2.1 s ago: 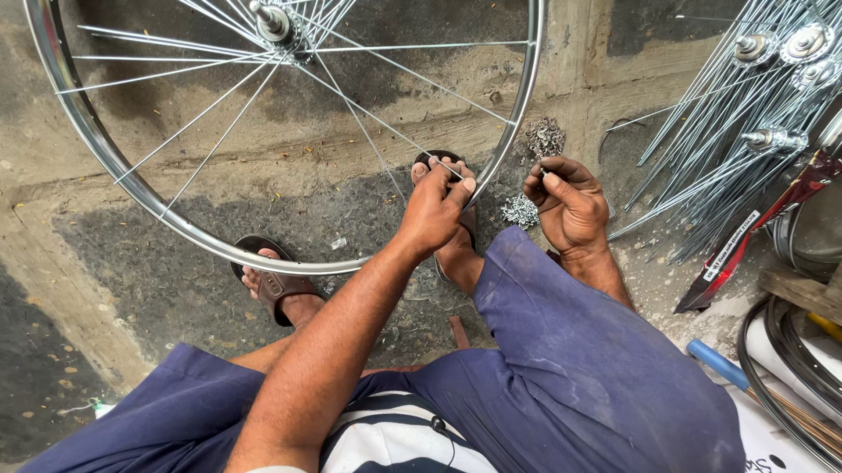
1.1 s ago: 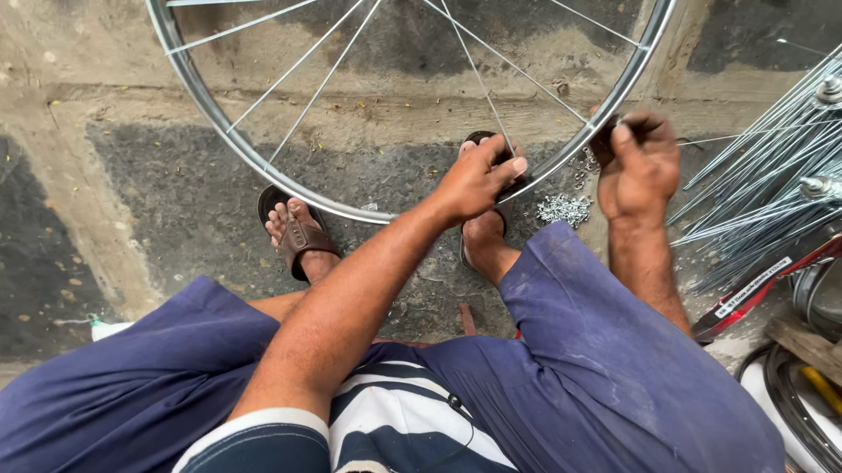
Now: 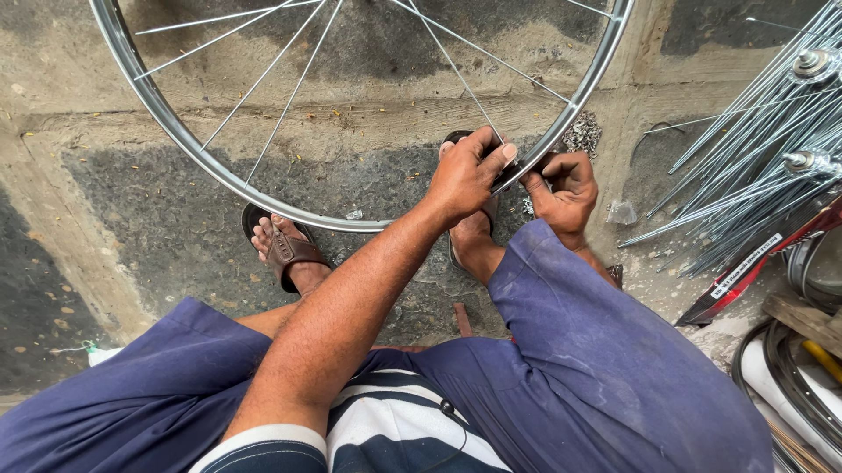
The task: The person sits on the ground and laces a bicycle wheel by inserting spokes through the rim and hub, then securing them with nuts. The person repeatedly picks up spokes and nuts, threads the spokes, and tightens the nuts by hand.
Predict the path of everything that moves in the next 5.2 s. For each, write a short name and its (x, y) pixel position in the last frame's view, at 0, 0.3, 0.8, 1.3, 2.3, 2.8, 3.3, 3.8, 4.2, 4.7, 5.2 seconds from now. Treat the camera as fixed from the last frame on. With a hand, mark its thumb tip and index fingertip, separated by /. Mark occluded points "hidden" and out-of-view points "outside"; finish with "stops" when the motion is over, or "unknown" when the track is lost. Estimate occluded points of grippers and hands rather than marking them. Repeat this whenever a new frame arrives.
silver spoked bicycle wheel: (362, 68) (337, 57) (341, 53) (346, 52) (341, 50) (338, 38) (343, 20) (347, 21) (361, 9) outside outside
small silver spoke nut: hidden hidden hidden hidden hidden (565, 178) (540, 167) (543, 165) hidden hidden hidden
left hand: (511, 150)/(504, 155) (517, 152)/(513, 152) (520, 153)/(514, 151) (523, 145)/(504, 140) (515, 151)/(494, 157) (532, 162)/(511, 165) (538, 180)/(537, 160) (539, 175)/(535, 162) (535, 174)/(528, 163) (551, 160)/(529, 134) (316, 82)/(322, 93)
right hand: (528, 170)/(549, 170) (519, 169)/(533, 158) (592, 157)/(595, 154) (605, 164)/(613, 161) (582, 184)/(575, 192) (577, 179)/(579, 170) (547, 175)/(552, 162) (552, 167)/(555, 155) (545, 172)/(545, 155) (552, 151)/(557, 139) (570, 134)/(581, 127)

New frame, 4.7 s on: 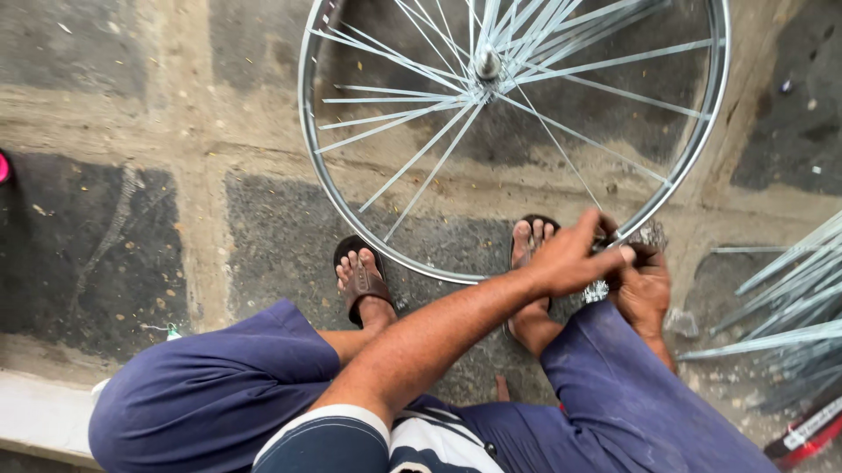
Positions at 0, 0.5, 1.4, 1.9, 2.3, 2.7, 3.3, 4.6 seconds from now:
silver spoked bicycle wheel: (510, 105) (516, 99) (506, 101) (505, 105) (507, 108) (511, 103) (502, 147) (482, 176)
left hand: (622, 256)/(604, 231) (443, 153)/(444, 162) (474, 78)/(474, 65) (471, 93)/(462, 86) (460, 89)/(444, 88) (425, 152)/(433, 164) (554, 248)/(550, 237) (579, 260)/(572, 264)
right hand: (620, 253)/(627, 245) (641, 240)/(652, 236) (644, 251)/(650, 246) (644, 247)/(652, 243) (644, 197)/(640, 201) (590, 249)/(586, 243) (608, 276)/(612, 266) (589, 290)/(609, 291)

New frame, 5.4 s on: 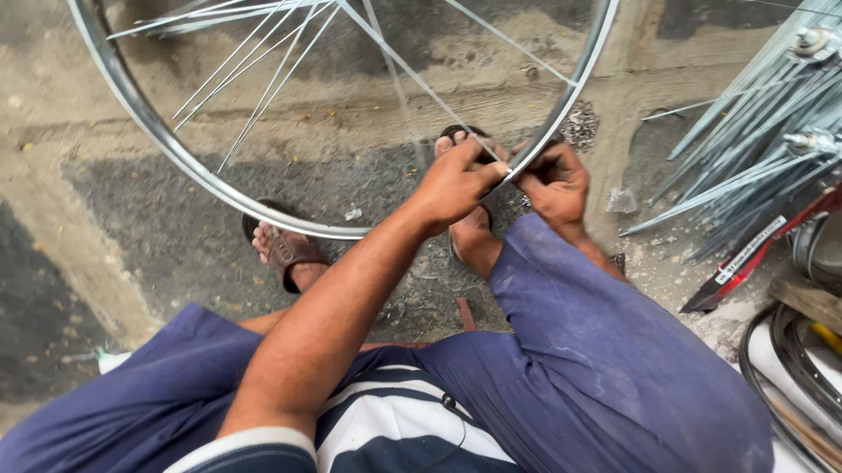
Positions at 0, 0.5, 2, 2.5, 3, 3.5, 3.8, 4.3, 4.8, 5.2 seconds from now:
silver spoked bicycle wheel: (345, 72) (317, 51) (325, 61) (325, 63) (325, 65) (326, 62) (328, 63) (355, 71) (362, 83) (359, 79)
small silver spoke nut: hidden hidden hidden hidden hidden hidden (560, 162) (556, 163) (550, 164) (533, 173)
left hand: (501, 167)/(500, 161) (499, 154)/(485, 148) (507, 156)/(505, 148) (505, 150)/(489, 150) (510, 144)/(493, 146) (501, 164)/(505, 152) (492, 171)/(506, 154) (450, 157)/(410, 112) (507, 146)/(501, 156) (513, 136)/(508, 146)
right hand: (515, 167)/(533, 159) (531, 167)/(542, 151) (594, 155)/(600, 151) (577, 173)/(578, 168) (577, 172)/(579, 169) (566, 170)/(571, 166) (569, 160)/(572, 154) (545, 134)/(550, 120) (552, 174)/(559, 163) (532, 169)/(558, 166)

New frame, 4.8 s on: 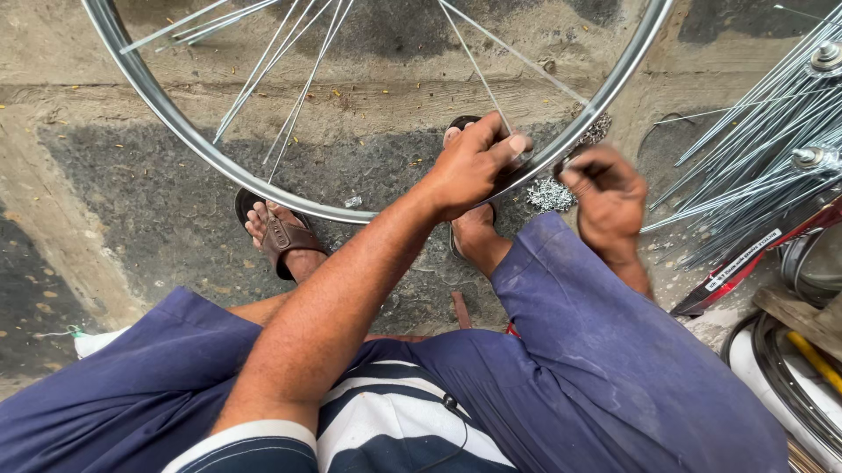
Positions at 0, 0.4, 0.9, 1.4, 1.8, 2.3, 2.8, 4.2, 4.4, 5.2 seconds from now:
silver spoked bicycle wheel: (378, 66) (375, 61) (378, 56) (400, 21) outside outside outside outside outside outside
small silver spoke nut: (566, 164) (548, 172) hidden hidden hidden hidden hidden hidden hidden hidden
left hand: (522, 142)/(515, 152) (530, 133)/(523, 142) (529, 136)/(519, 141) (518, 128)/(506, 109) (498, 106)/(470, 87) outside outside outside outside outside
right hand: (566, 175)/(575, 164) (547, 168)/(575, 167) (550, 160)/(590, 117) (553, 152)/(558, 131) (557, 147)/(547, 128) (565, 150)/(552, 127) (562, 150)/(552, 133) (562, 150)/(551, 137) (564, 147)/(555, 133) (554, 153)/(548, 136)

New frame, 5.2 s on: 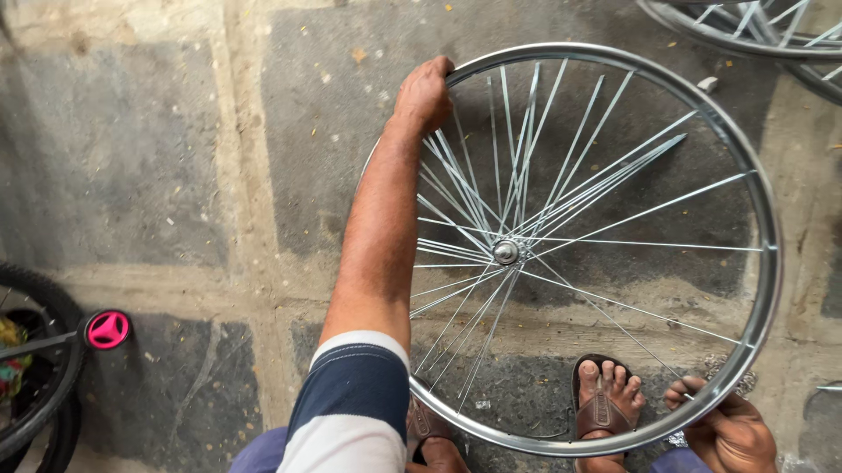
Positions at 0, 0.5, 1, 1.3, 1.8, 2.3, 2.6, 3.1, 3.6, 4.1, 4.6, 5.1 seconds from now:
silver spoked bicycle wheel: (563, 250) (556, 253) (560, 253) (552, 256) (547, 254) (541, 255) (544, 253) (534, 250) (542, 248) stops
left hand: (440, 87)/(451, 69) (478, 58)/(493, 54) (482, 57)/(493, 53) (518, 53)/(537, 43) (536, 50)/(551, 50) (591, 51)/(606, 53) (603, 42)/(610, 54) (628, 55)/(660, 60) (676, 74)/(675, 86) (684, 81)/(695, 83) (734, 137)/(725, 145) (735, 133)/(720, 152)
right hand: (702, 402)/(692, 383) (697, 402)/(685, 380) (702, 400)/(692, 379) (698, 395)/(686, 375) (692, 398)/(681, 377) (691, 393)/(681, 371) (691, 394)/(682, 371) (690, 386)/(681, 364) (693, 390)/(684, 368) (694, 390)/(686, 367) (694, 389)/(685, 366) (699, 394)/(689, 372)

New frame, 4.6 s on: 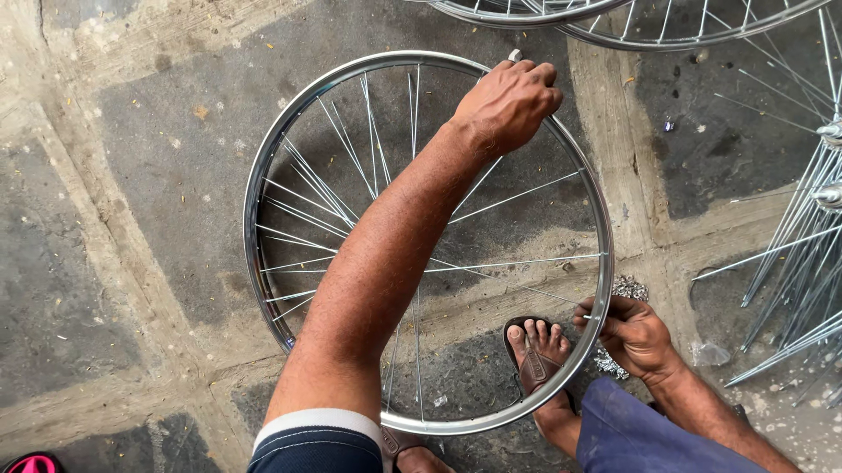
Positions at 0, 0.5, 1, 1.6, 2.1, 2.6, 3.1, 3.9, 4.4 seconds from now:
silver spoked bicycle wheel: (429, 243) (429, 243) (421, 241) (413, 249) (410, 251) (409, 256) (411, 269) (430, 287) (408, 271)
left hand: (542, 96)/(540, 104) (540, 92)/(539, 111) (564, 318)/(577, 297) (567, 298)/(576, 292) (563, 296)/(579, 292) (562, 297)/(579, 294) (568, 292)/(570, 272) (576, 295)/(562, 270) (565, 304)/(559, 279)
right hand: (602, 318)/(590, 300) (606, 321)/(594, 305) (610, 316)/(601, 300) (598, 300)/(597, 289) (595, 300)/(594, 292) (597, 303)/(597, 294) (590, 310)/(593, 297) (584, 310)/(594, 296) (592, 317)/(597, 300)

